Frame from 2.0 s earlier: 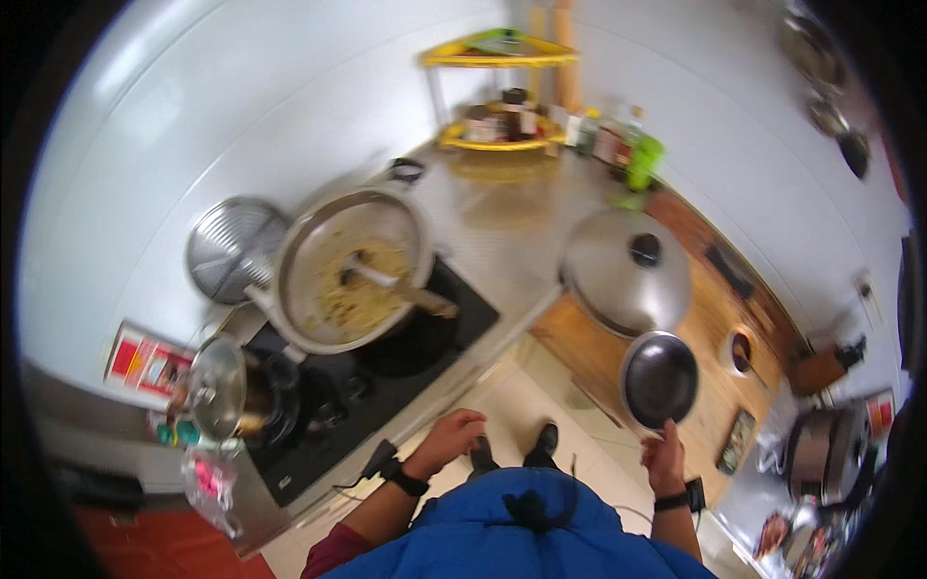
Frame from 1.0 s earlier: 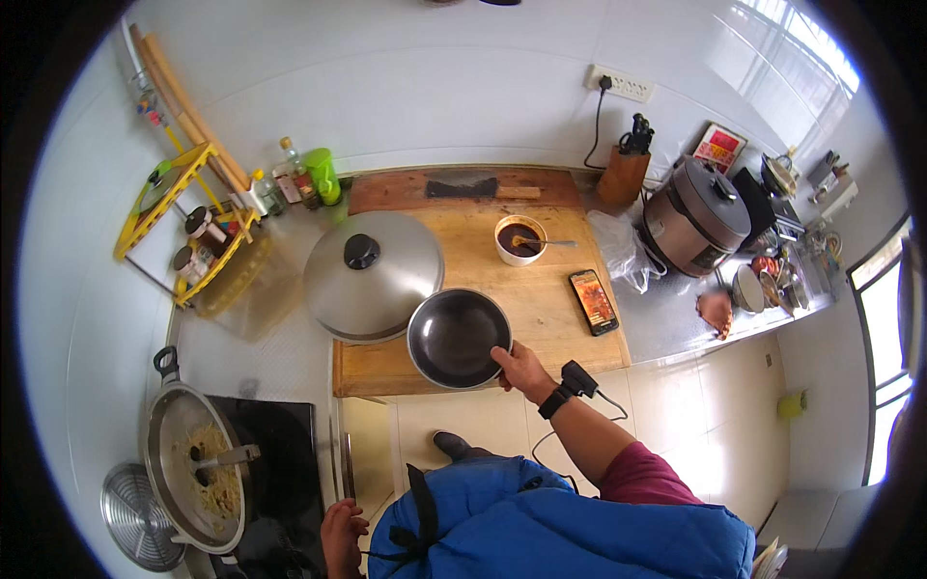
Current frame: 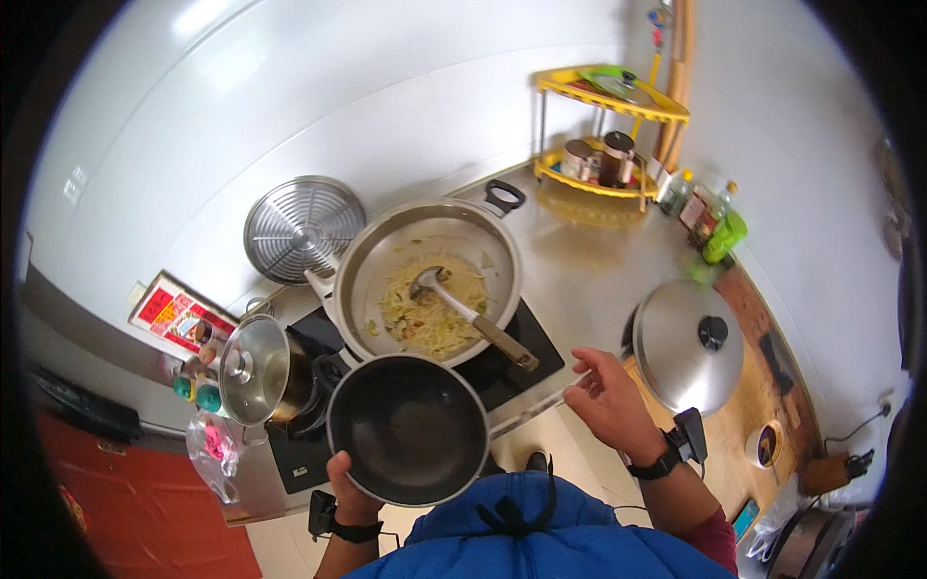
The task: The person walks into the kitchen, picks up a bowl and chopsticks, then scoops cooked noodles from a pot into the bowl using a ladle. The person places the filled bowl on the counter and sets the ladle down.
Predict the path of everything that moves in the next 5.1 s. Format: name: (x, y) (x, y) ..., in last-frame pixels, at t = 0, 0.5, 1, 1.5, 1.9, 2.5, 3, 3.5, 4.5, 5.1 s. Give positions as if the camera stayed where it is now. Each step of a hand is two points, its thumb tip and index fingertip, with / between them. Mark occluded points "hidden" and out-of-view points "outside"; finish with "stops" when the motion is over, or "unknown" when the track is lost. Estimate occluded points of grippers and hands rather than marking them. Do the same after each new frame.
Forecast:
dark metal bowl: (408, 430) (333, 418) (339, 408) (338, 408) (340, 407) (340, 408) (337, 409) (337, 409) (338, 415) (337, 418)
long-handled metal ladle: (472, 316) (454, 293) (448, 264) (433, 253) (436, 259) (415, 277) (411, 297) (430, 290) (449, 324) (477, 319)
left hand: (339, 452)/(376, 416) (286, 447)/(308, 411) (293, 439)/(313, 403) (293, 439)/(314, 402) (295, 438)/(315, 402) (294, 438)/(315, 403) (293, 437)/(313, 402) (293, 435)/(314, 401) (290, 440)/(311, 409) (289, 440)/(311, 411)
right hand: (565, 398)/(576, 356) (512, 339)/(497, 305) (498, 309)/(484, 278) (483, 294)/(467, 266) (490, 300)/(471, 273) (468, 315)/(448, 288) (476, 329)/(452, 306) (504, 320)/(475, 299) (535, 344)/(505, 319) (567, 318)/(534, 305)

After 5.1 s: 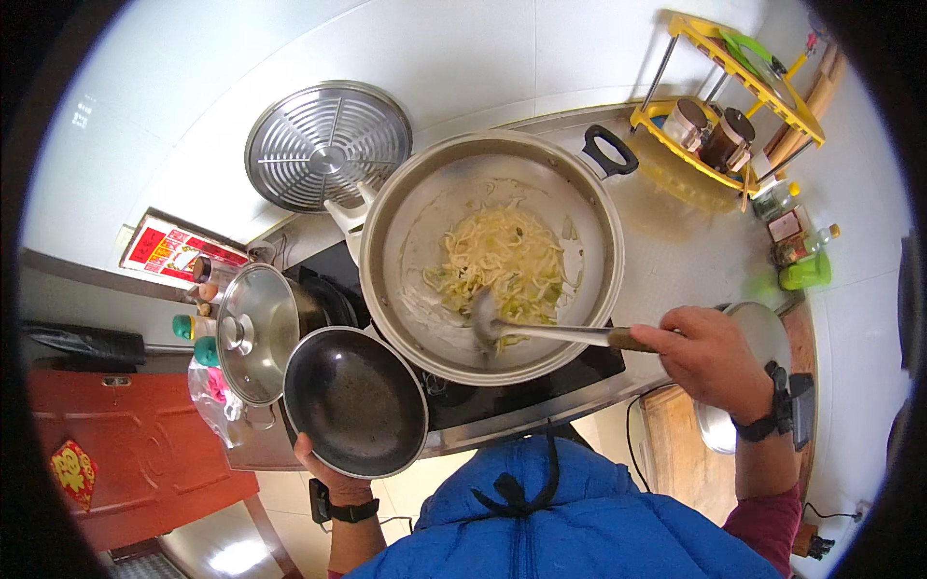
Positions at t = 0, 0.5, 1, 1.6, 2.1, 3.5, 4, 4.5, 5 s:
dark metal bowl: (356, 402) (367, 398) (371, 398) stops
long-handled metal ladle: (562, 333) (581, 338) (558, 351) (537, 342) (545, 339) (562, 354) (604, 361) (599, 343) (574, 332)
left hand: (298, 432)/(324, 389) (306, 430)/(335, 386) (308, 427)/(339, 382) (307, 425)/(338, 381) (307, 429)/(338, 386) (307, 427)/(338, 385) (311, 425)/(343, 383) stops
right hand: (666, 354)/(638, 331) (703, 379)/(670, 345) (661, 398)/(639, 365) (638, 395)/(618, 363) (644, 395)/(625, 362) (647, 411)/(628, 374) (709, 427)/(689, 388) (698, 400)/(670, 364) (678, 391)/(653, 358)

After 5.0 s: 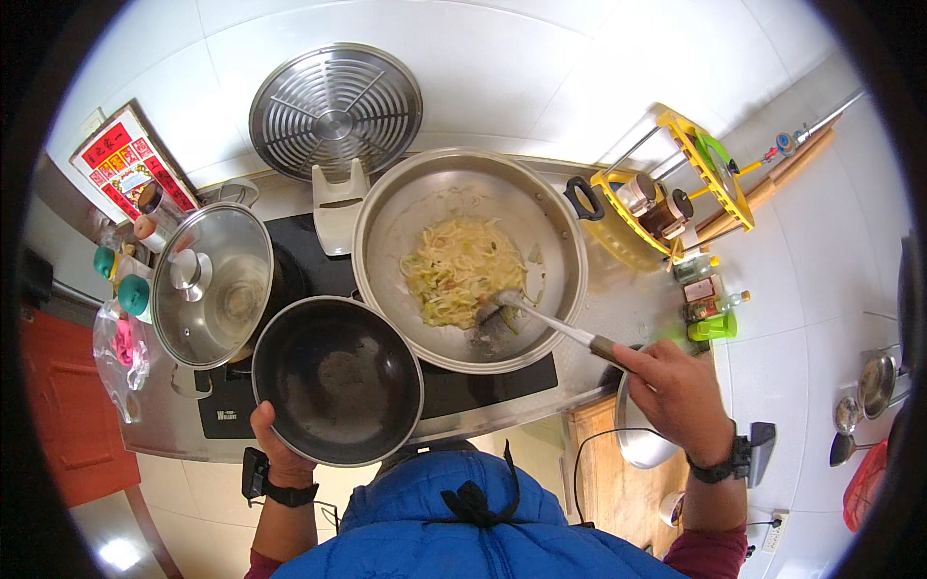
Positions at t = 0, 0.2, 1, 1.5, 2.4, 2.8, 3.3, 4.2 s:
long-handled metal ladle: (562, 327) (597, 342) (568, 327) (571, 295) (578, 302) (567, 279) (578, 267) (560, 234)
right hand: (646, 377)/(629, 350) (686, 386)/(669, 360) (647, 374)/(633, 346) (654, 338)/(642, 306) (662, 337)/(646, 306) (648, 315)/(631, 289) (656, 300)/(639, 272) (625, 290)/(616, 257)

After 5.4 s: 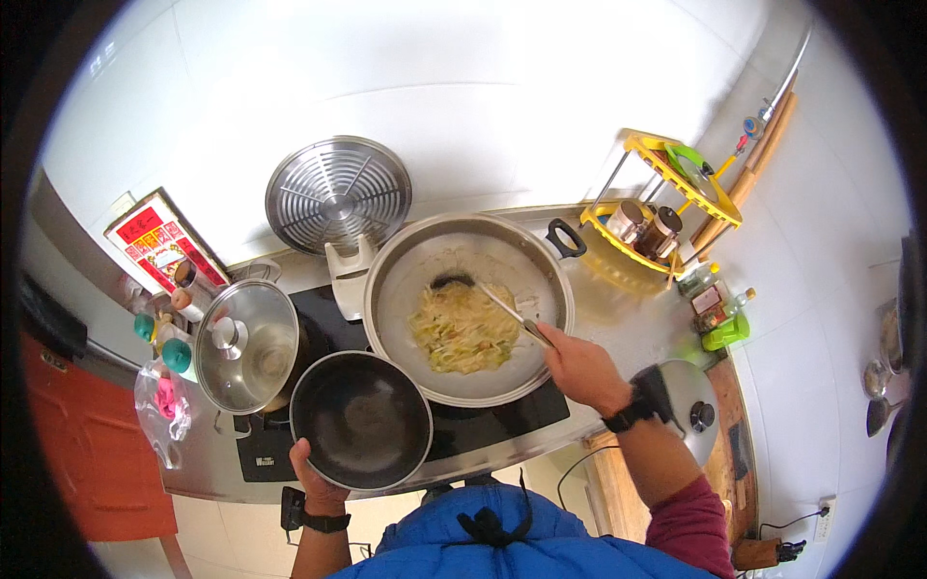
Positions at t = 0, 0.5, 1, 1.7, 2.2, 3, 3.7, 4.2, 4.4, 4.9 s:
dark metal bowl: (361, 420) (363, 421) (366, 421) (354, 432) (368, 399) (463, 299) (430, 326) (316, 409) (316, 422) (325, 426)
long-handled metal ladle: (507, 308) (532, 302) (552, 303) (480, 351) (526, 308) (572, 306) (588, 303) (520, 298) (480, 340) (515, 332)
left hand: (299, 438)/(329, 402) (300, 439)/(330, 405) (304, 440)/(334, 406) (294, 453)/(322, 417) (304, 418)/(334, 387) (409, 312)/(438, 300) (365, 344)/(397, 317) (259, 434)/(286, 399) (260, 450)/(286, 414) (265, 454)/(292, 416)
right hand: (555, 347)/(547, 323) (566, 334)/(556, 313) (571, 361)/(565, 344) (548, 347)/(529, 344) (614, 298)/(588, 298) (672, 364)/(651, 330) (702, 355)/(681, 334) (537, 343)/(527, 321) (533, 381)/(512, 367) (552, 380)/(544, 361)

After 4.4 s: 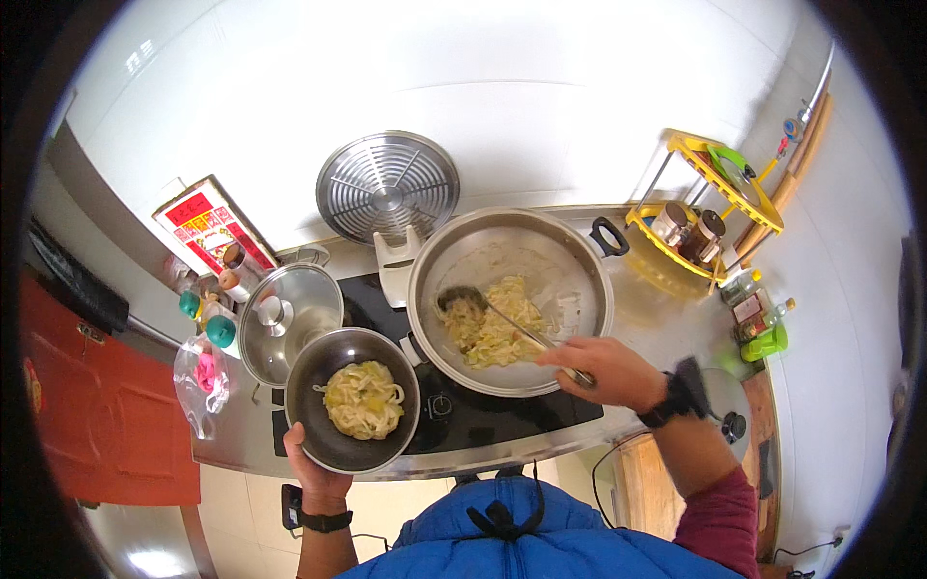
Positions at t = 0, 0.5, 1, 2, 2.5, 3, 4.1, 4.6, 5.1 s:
dark metal bowl: (352, 400) (360, 404) (368, 404) (486, 302) (486, 312) (439, 335) (369, 383) (459, 327) (477, 317)
long-handled metal ladle: (519, 330) (553, 326) (528, 361) (606, 287) (618, 318) (633, 276) (556, 344) (649, 257) (608, 335)
left hand: (294, 422)/(324, 390) (299, 425)/(329, 393) (308, 423)/(340, 393) (427, 319)/(457, 298) (425, 325)/(456, 302) (371, 351)/(402, 319) (305, 406)/(335, 371) (397, 342)/(429, 315) (414, 327)/(446, 305)
right hand: (567, 374)/(547, 359) (586, 376)/(580, 356) (602, 353)/(580, 350) (719, 341)/(700, 300) (695, 434)/(687, 416) (742, 309)/(714, 295) (640, 325)/(615, 327) (785, 308)/(754, 280) (663, 484)/(665, 469)

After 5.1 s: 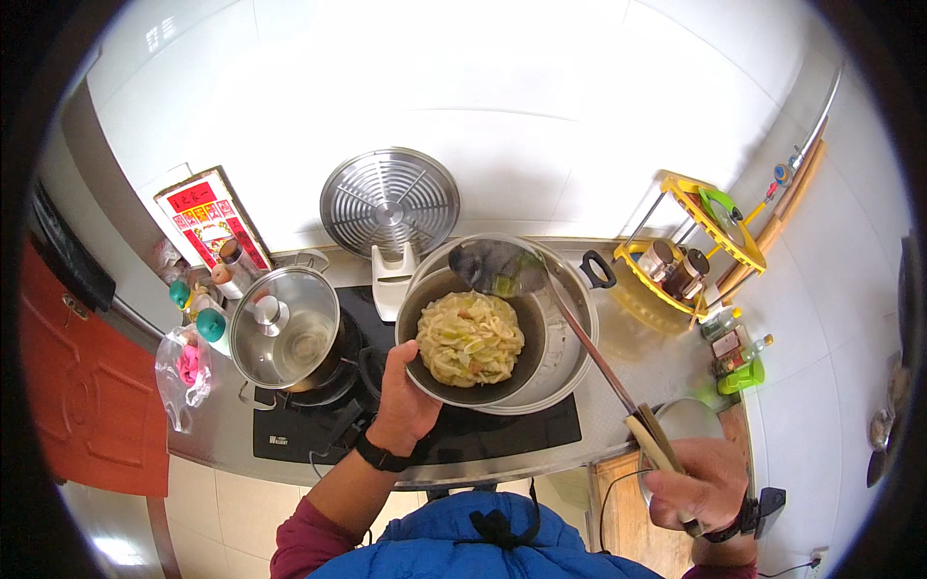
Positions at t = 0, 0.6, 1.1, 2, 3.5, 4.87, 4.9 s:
dark metal bowl: (471, 336) (395, 366) (327, 407) hidden (450, 355) (332, 408) (331, 410)
long-handled metal ladle: (597, 358) (595, 316) (515, 361) (535, 363) (634, 299) (533, 335) (526, 348)
left hand: (411, 340)/(442, 322) (324, 375)/(357, 346) (267, 426)/(297, 392) unknown
right hand: (644, 494)/(646, 479) (652, 358)/(643, 337) (557, 409)/(544, 384) (580, 402)/(568, 378) (753, 336)/(719, 314) (558, 387)/(557, 357) (554, 396)/(549, 367)

